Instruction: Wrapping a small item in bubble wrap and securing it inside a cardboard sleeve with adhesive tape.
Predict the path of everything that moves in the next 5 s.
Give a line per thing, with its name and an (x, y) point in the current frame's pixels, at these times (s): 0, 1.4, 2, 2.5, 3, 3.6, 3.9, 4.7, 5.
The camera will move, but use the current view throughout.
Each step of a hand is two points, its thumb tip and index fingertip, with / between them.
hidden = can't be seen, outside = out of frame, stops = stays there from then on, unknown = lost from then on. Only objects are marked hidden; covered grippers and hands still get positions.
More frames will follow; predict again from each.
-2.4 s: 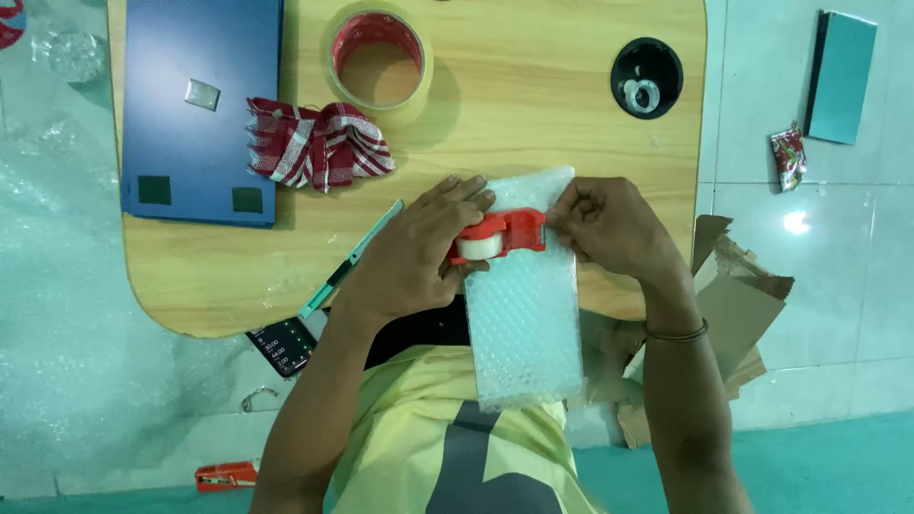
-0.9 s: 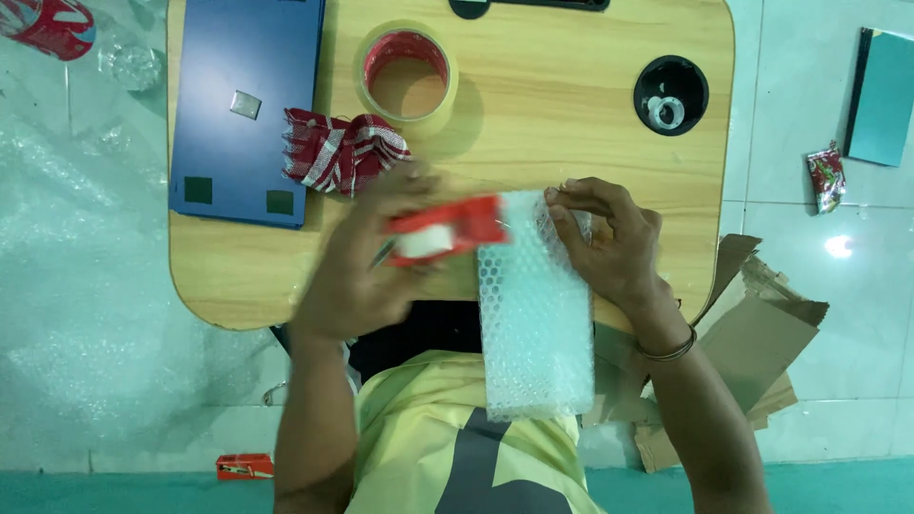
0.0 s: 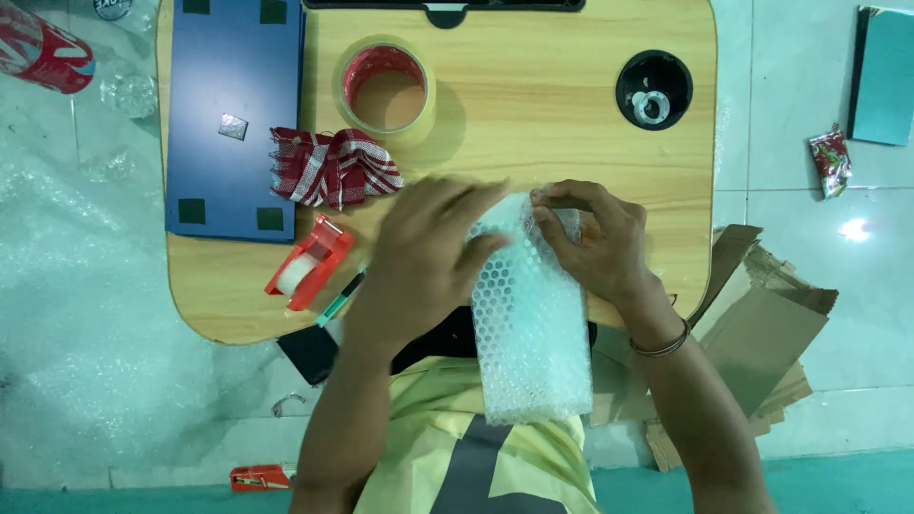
left hand: (515, 239)/(506, 183) (494, 273)/(493, 225) (464, 263)/(493, 229) (470, 276)/(507, 234) (480, 231)/(512, 209) (478, 235)/(503, 230) (476, 246)/(498, 242) (424, 266)/(435, 225) (338, 283)/(268, 239)
right hand: (536, 213)/(554, 187) (528, 217)/(511, 206) (525, 216)/(514, 198) (525, 218)/(503, 207) (521, 219)/(508, 206) (524, 222)/(508, 211) (524, 222)/(509, 209) (541, 219)/(580, 140) (633, 186)/(631, 145)

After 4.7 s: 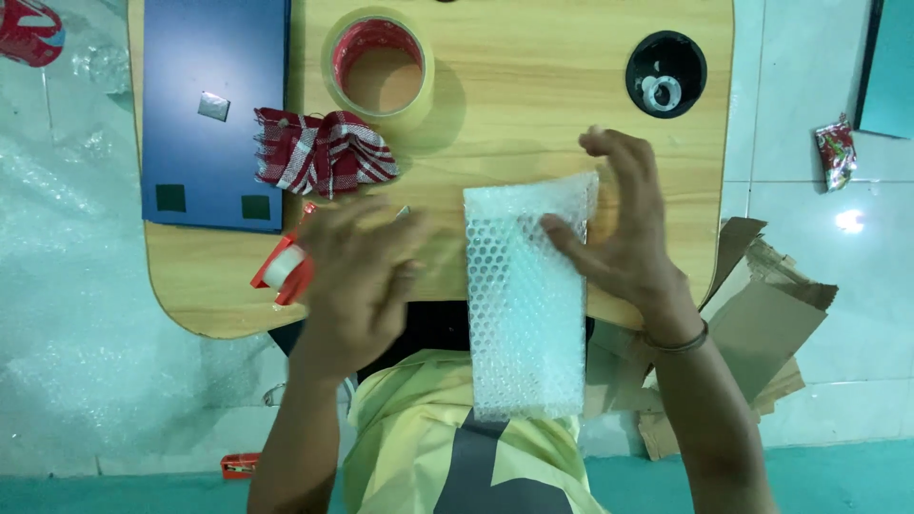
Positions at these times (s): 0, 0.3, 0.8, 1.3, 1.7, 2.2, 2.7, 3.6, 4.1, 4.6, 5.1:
red tape dispenser: (288, 258) (288, 258) (401, 279) (469, 278) (459, 282) (460, 282) (465, 292) (473, 295) (477, 303) (431, 298) (287, 255)
left hand: (420, 262)/(432, 219) (330, 276)/(255, 230) (396, 302)/(373, 247) (444, 305)/(453, 251) (430, 317)/(445, 261) (432, 308)/(449, 256) (457, 303)/(459, 263) (458, 303)/(470, 269) (462, 313)/(474, 277) (438, 310)/(429, 261) (311, 277)/(260, 241)
right hand: (544, 212)/(588, 129) (643, 180)/(643, 135) (569, 276)/(569, 235) (481, 309)/(502, 276) (520, 318)/(536, 314) (539, 308)/(545, 304) (522, 302)/(539, 300) (528, 309)/(539, 305) (532, 314)/(547, 315) (557, 315)/(561, 318) (551, 302)/(547, 287)

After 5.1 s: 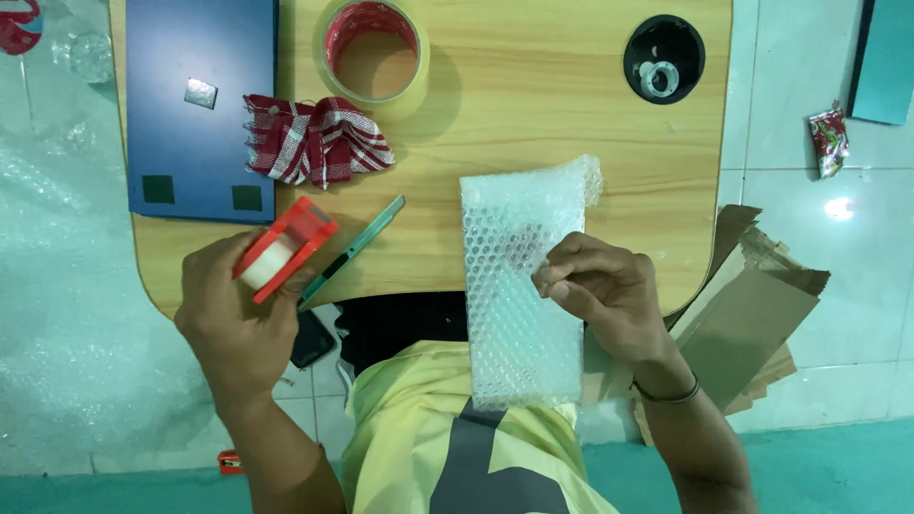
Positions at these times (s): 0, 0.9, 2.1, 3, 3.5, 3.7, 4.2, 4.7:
left hand: (310, 271)/(258, 236) (539, 249)/(512, 190) (579, 223)/(574, 193) (579, 215)/(569, 199) (583, 218)/(594, 203) (582, 214)/(591, 204) stops
right hand: (554, 294)/(550, 279) (630, 252)/(680, 203) (609, 217)/(647, 189) (603, 224)/(637, 206) (602, 232)/(635, 214) (600, 234)/(631, 214) (624, 238)/(632, 216) (626, 237)/(640, 219)

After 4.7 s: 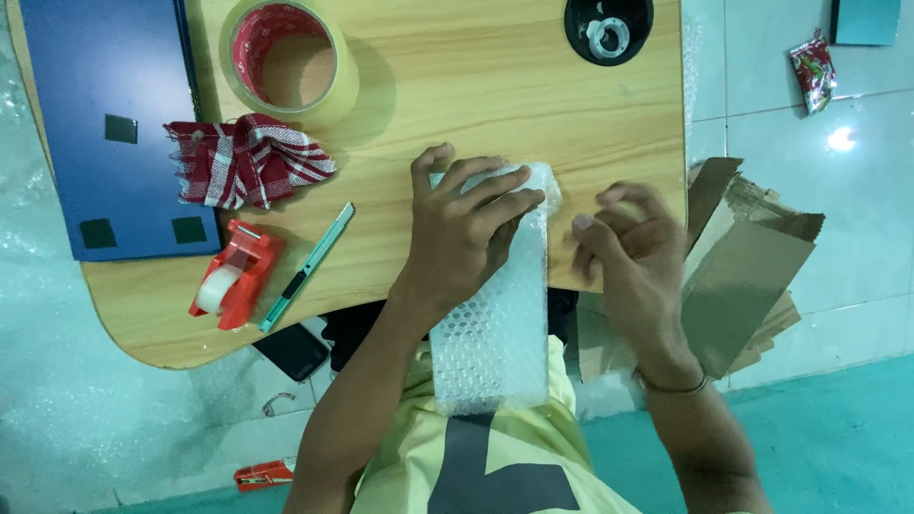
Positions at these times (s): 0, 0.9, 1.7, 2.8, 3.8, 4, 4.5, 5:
bubble-wrapped flat item: (488, 290) (493, 295) (497, 295) (490, 289) (570, 179) (564, 225) (505, 271) (455, 339)
left hand: (528, 201)/(542, 198) (528, 209)/(537, 217) (539, 286)/(537, 208) (423, 347)/(402, 323) (411, 400)/(424, 313) (411, 338)/(430, 286) (381, 296)/(377, 315) (384, 307)/(364, 338)
right hand: (585, 220)/(598, 199) (551, 186)/(548, 181) (535, 213)/(545, 186) (523, 236)/(522, 164) (694, 204)/(728, 122) (689, 265)/(737, 205) (884, 314)/(729, 225) (505, 245)/(486, 236)

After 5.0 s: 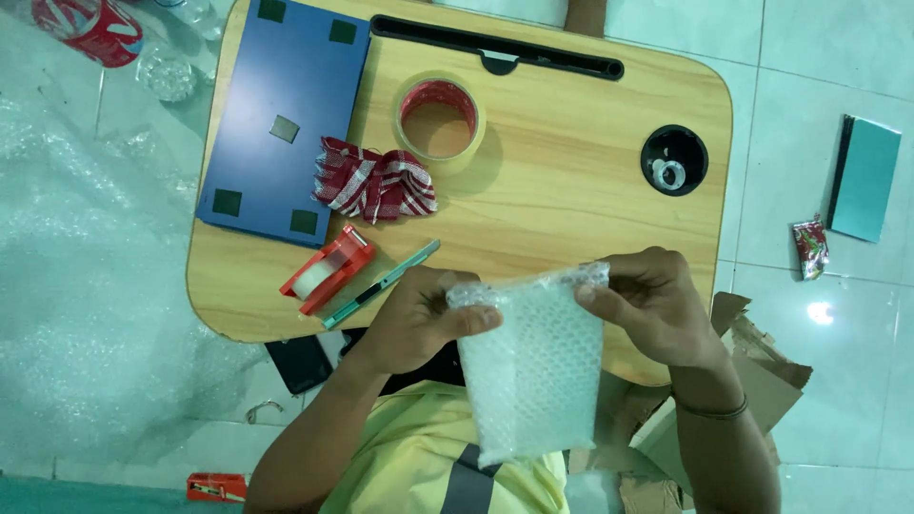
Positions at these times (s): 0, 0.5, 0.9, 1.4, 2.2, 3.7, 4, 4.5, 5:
red tape dispenser: (327, 268) (327, 268) (327, 268) (327, 268) (327, 268) (329, 268) (407, 295) (466, 298) (467, 302)
bubble-wrapped flat item: (531, 361) (547, 315) (556, 312) (562, 315) (565, 312) (568, 294) stops
left hand: (487, 317)/(460, 340) (444, 294)/(429, 245) (379, 322)/(350, 270) (521, 197)/(515, 218) (455, 249)/(449, 251) (347, 294)/(309, 263) (403, 327)/(379, 271) (448, 333)/(461, 287) (439, 333)/(456, 283)
right hand: (585, 294)/(567, 285) (601, 234)/(598, 257) (622, 238)/(611, 236) (623, 244)/(618, 263) (633, 245)/(628, 264) (610, 209)/(626, 205) (587, 221)/(610, 188) (498, 318)/(509, 296) (533, 332)/(544, 333)

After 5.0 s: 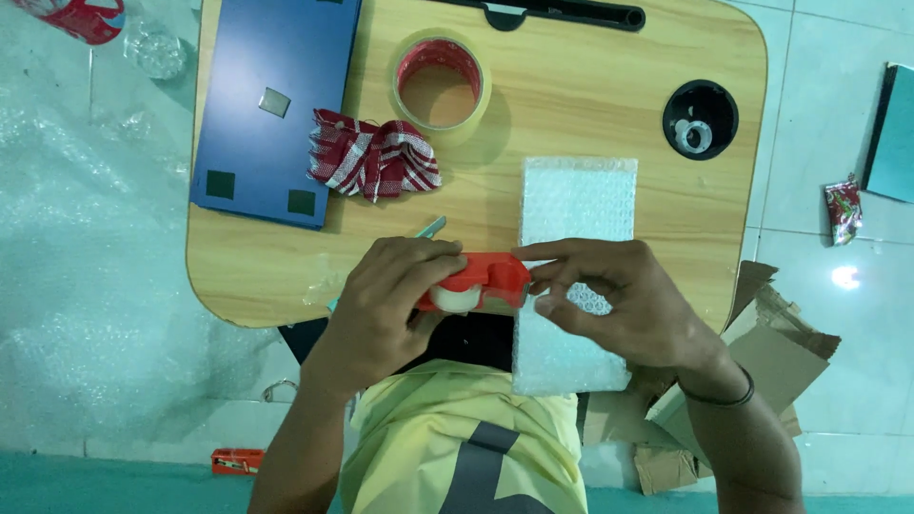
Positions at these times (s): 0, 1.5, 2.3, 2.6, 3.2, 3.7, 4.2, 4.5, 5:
red tape dispenser: (473, 283) (492, 289) (391, 257) (327, 257) (338, 258) stops
bubble-wrapped flat item: (576, 274) (576, 274) (576, 274) (576, 274) (576, 274) (576, 274) (576, 274) (578, 285) (590, 288)
left hand: (445, 315)/(460, 263) (478, 317)/(481, 265) (402, 291)/(365, 238) (336, 286)/(291, 241) (433, 292)/(396, 257) (580, 235)/(574, 218) (505, 202)/(505, 196) (548, 231)/(510, 190) (528, 213)/(504, 191)
right hand: (543, 313)/(555, 314) (545, 308)/(551, 300) (634, 283)/(600, 270) (597, 266)/(591, 253) (624, 241)/(672, 170) (592, 246)/(649, 172) (557, 196)/(586, 143) (549, 192)/(567, 172) (568, 215)/(579, 164)

